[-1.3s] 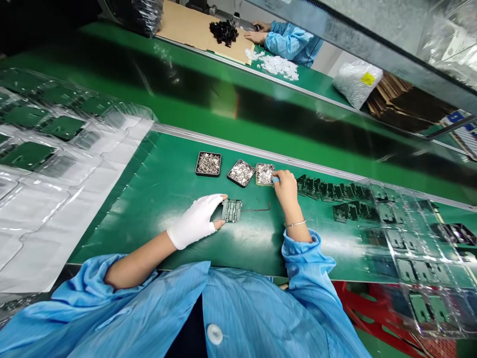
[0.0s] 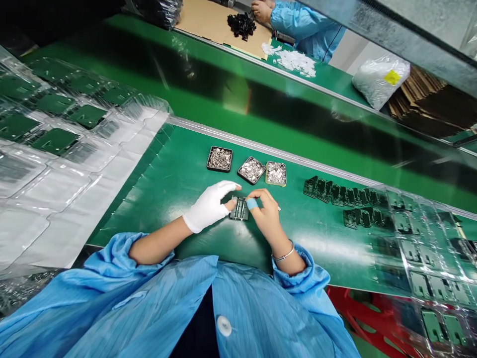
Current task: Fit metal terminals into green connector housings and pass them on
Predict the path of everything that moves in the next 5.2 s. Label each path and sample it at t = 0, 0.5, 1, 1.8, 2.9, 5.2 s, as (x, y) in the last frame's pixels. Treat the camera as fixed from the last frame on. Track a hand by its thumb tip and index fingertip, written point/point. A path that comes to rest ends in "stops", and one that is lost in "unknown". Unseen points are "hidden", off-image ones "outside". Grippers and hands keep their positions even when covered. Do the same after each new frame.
green connector housing: (239, 209) (238, 211) (238, 211) (318, 220) (338, 214) (338, 214)
green connector housing: (55, 141) (55, 141) (55, 141) hidden hidden (80, 181)
small silver metal terminal: (279, 208) (279, 208) (279, 208) (279, 208) (291, 189) hidden
left hand: (235, 200)/(240, 194) (238, 201)/(242, 201) (237, 199)/(237, 192) (229, 194)/(227, 188) (234, 198)/(232, 197) (60, 165)/(121, 183)
right hand: (250, 201)/(245, 202) (247, 205)/(241, 202) (247, 201)/(244, 195) (321, 212)/(320, 203) (291, 192)/(286, 190) (270, 210)/(265, 198)

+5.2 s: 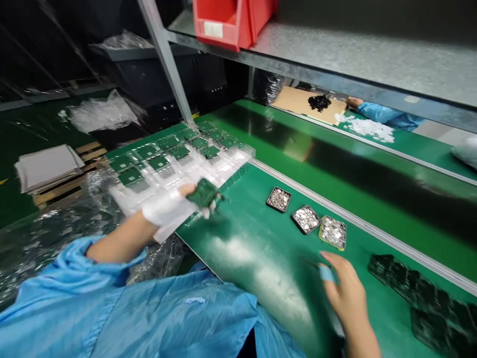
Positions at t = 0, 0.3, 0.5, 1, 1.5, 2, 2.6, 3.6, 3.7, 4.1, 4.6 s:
green connector housing: (203, 194) (268, 274) (284, 258) (282, 255) stops
small silver metal terminals: hidden hidden hidden hidden hidden hidden (288, 240) (299, 252) (295, 256) (289, 254) (288, 254)
left hand: (202, 183)/(216, 200) (274, 241)/(267, 258) (277, 214)/(273, 219) (275, 199)/(274, 202) (277, 195)/(273, 200) (276, 196)/(273, 201) (293, 237)/(286, 239) (278, 261)/(284, 243) (279, 260)/(286, 246) (280, 263)/(287, 250) (281, 266)/(287, 249)
right hand: (322, 273)/(318, 257) (257, 294)/(266, 251) (273, 265)/(283, 240) (287, 260)/(290, 241) (294, 256)/(294, 241) (297, 255)/(294, 242) (294, 251)/(290, 243) (303, 256)/(301, 258) (297, 257)/(295, 259) (292, 258)/(289, 259) (291, 258)/(288, 258)

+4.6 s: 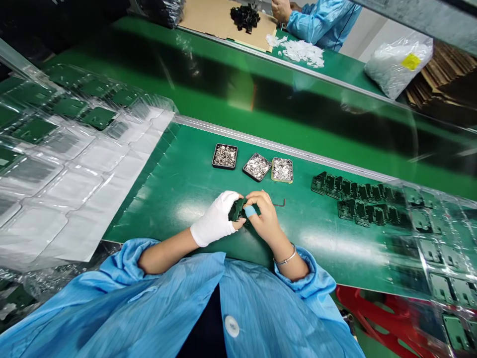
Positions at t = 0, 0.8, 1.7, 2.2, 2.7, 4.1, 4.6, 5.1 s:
left hand: (242, 217)/(243, 200) (238, 204)/(243, 200) (236, 206)/(238, 208) (228, 198)/(232, 192) (226, 191)/(231, 187) (238, 200)/(234, 198) (238, 213)/(241, 198) (235, 213)/(241, 203)
right hand: (248, 207)/(245, 208) (247, 207)/(244, 207) (247, 215)/(237, 206) (263, 172)/(257, 171) (267, 173)/(258, 167) (244, 205)/(246, 205) (249, 208)/(244, 209) (253, 211)/(244, 207)

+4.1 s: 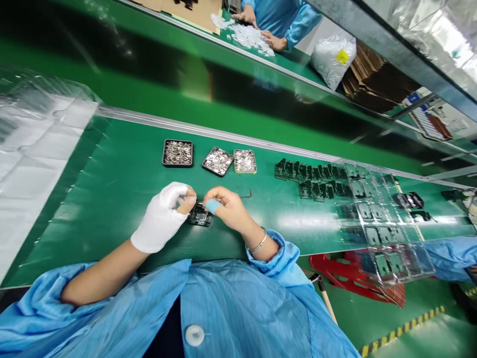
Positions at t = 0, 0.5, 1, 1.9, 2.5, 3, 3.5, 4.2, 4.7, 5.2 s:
green connector housing: (200, 215) (197, 207) (202, 209) (200, 218) (207, 204) stops
thin L-shaped metal tool: (243, 197) (243, 197) (243, 197) (243, 197) (225, 201) (222, 204) (221, 206) (246, 190) stops
left hand: (196, 199)/(192, 197) (201, 212)/(202, 196) (199, 213)/(204, 201) (197, 204)/(199, 207) (200, 215)/(203, 193) (199, 216)/(203, 194) (200, 215)/(204, 193) (202, 214)/(203, 195) (204, 214)/(206, 191) (203, 216)/(205, 189)
right hand: (203, 202)/(207, 202) (213, 205)/(207, 207) (218, 208)/(207, 205) (212, 208)/(200, 207) (239, 200)/(230, 200) (234, 205)/(222, 204) (234, 209)/(222, 209) (229, 198)/(225, 197) (235, 185)/(228, 183) (255, 170)/(250, 168)

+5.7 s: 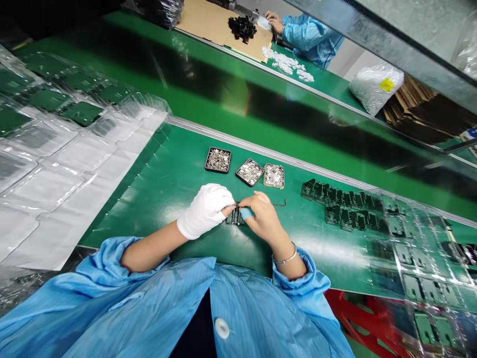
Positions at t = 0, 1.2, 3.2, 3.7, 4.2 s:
green connector housing: (81, 112) (81, 112) (72, 109) (134, 161) (220, 235)
left hand: (235, 204)/(232, 207) (233, 204)/(237, 193) (49, 120)/(65, 121) unknown
right hand: (246, 210)/(236, 208) (240, 206)/(240, 200) (287, 214)/(281, 202) (282, 212)/(275, 201) (217, 246)/(212, 215)

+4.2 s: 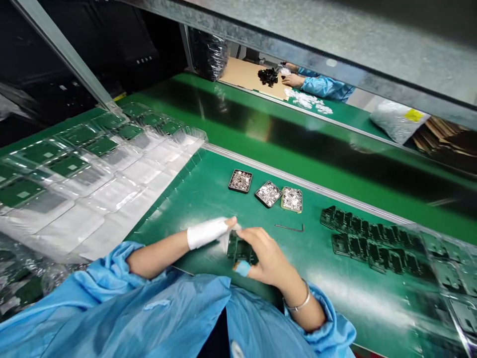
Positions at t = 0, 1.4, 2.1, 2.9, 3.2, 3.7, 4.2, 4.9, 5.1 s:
green connector housing: (241, 250) (251, 232) stops
small silver metal terminals: hidden hidden hidden (240, 182) (249, 220) (252, 227) (262, 226) (255, 230) (254, 229)
right hand: (234, 263)/(233, 231) (260, 229)/(258, 215) (261, 228)/(259, 216) (264, 226)/(261, 214) (253, 229)/(248, 222) (254, 235)/(249, 236) (265, 229)/(263, 231) (260, 233)/(257, 234) (259, 232)/(255, 232)

